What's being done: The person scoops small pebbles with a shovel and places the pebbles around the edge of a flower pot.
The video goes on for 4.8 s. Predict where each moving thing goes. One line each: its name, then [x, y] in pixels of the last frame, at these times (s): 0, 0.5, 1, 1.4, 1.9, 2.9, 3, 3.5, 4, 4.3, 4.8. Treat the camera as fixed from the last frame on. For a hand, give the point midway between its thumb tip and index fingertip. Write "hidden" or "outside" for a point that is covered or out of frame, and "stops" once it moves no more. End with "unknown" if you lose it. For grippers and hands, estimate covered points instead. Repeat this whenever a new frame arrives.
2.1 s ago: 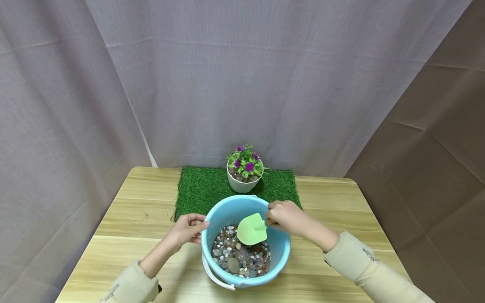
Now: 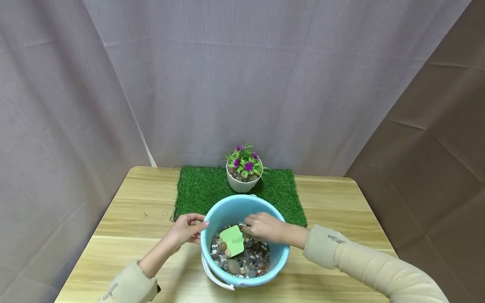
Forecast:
green shovel with wooden handle: [234, 239] [233, 240] [242, 229] [248, 220] [260, 201] [281, 165] [280, 164] [277, 162] [272, 163] [268, 163] [265, 160]
right hand: [254, 232] [258, 232] [267, 225] [274, 215] [286, 198] [304, 168] [303, 167] [298, 166] [291, 166] [287, 165] [283, 163]

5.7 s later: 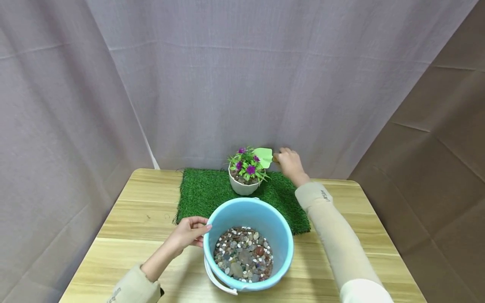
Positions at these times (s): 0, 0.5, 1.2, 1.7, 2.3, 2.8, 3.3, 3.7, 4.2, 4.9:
green shovel with wooden handle: [264, 157] [272, 157] [284, 158] [272, 171] [247, 216] [251, 234] [258, 235] [266, 241] [258, 237] [240, 236]
right hand: [283, 160] [293, 161] [305, 163] [297, 175] [274, 214] [276, 229] [276, 228] [277, 227] [272, 228] [263, 231]

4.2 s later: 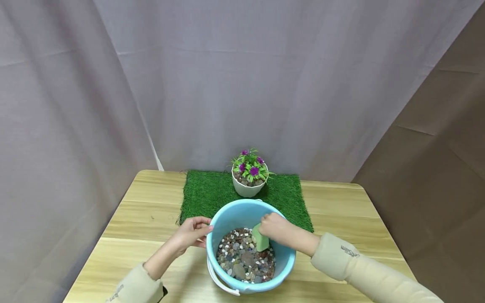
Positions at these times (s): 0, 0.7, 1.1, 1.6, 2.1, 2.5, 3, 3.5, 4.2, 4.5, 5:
green shovel with wooden handle: [261, 238] [243, 237] [239, 241] [241, 238] [253, 225] [258, 221] [262, 218] [258, 215] [281, 188] [287, 175] [285, 166]
right hand: [275, 229] [266, 233] [261, 237] [266, 233] [278, 222] [282, 217] [287, 215] [285, 213] [308, 189] [312, 178] [307, 169]

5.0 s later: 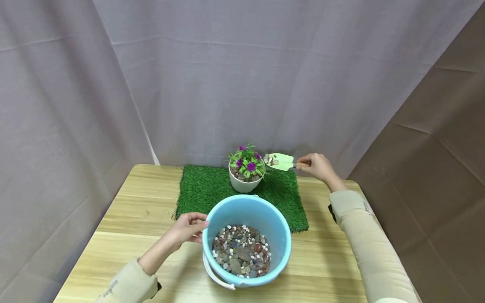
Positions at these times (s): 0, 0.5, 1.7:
green shovel with wooden handle: [282, 162] [277, 164] [275, 154]
right hand: [304, 165] [296, 167] [294, 156]

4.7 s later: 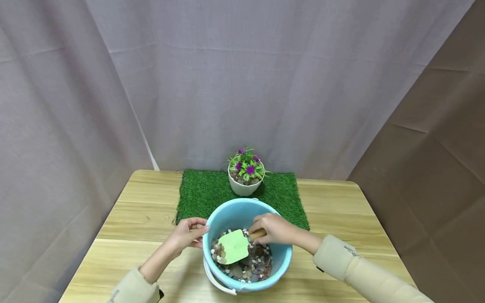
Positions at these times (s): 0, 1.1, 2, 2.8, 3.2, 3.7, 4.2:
green shovel with wooden handle: [236, 246] [247, 218] [271, 183] [283, 167] [280, 167] [274, 165] [271, 160]
right hand: [260, 236] [274, 215] [298, 185] [305, 171] [300, 170] [295, 169] [292, 164]

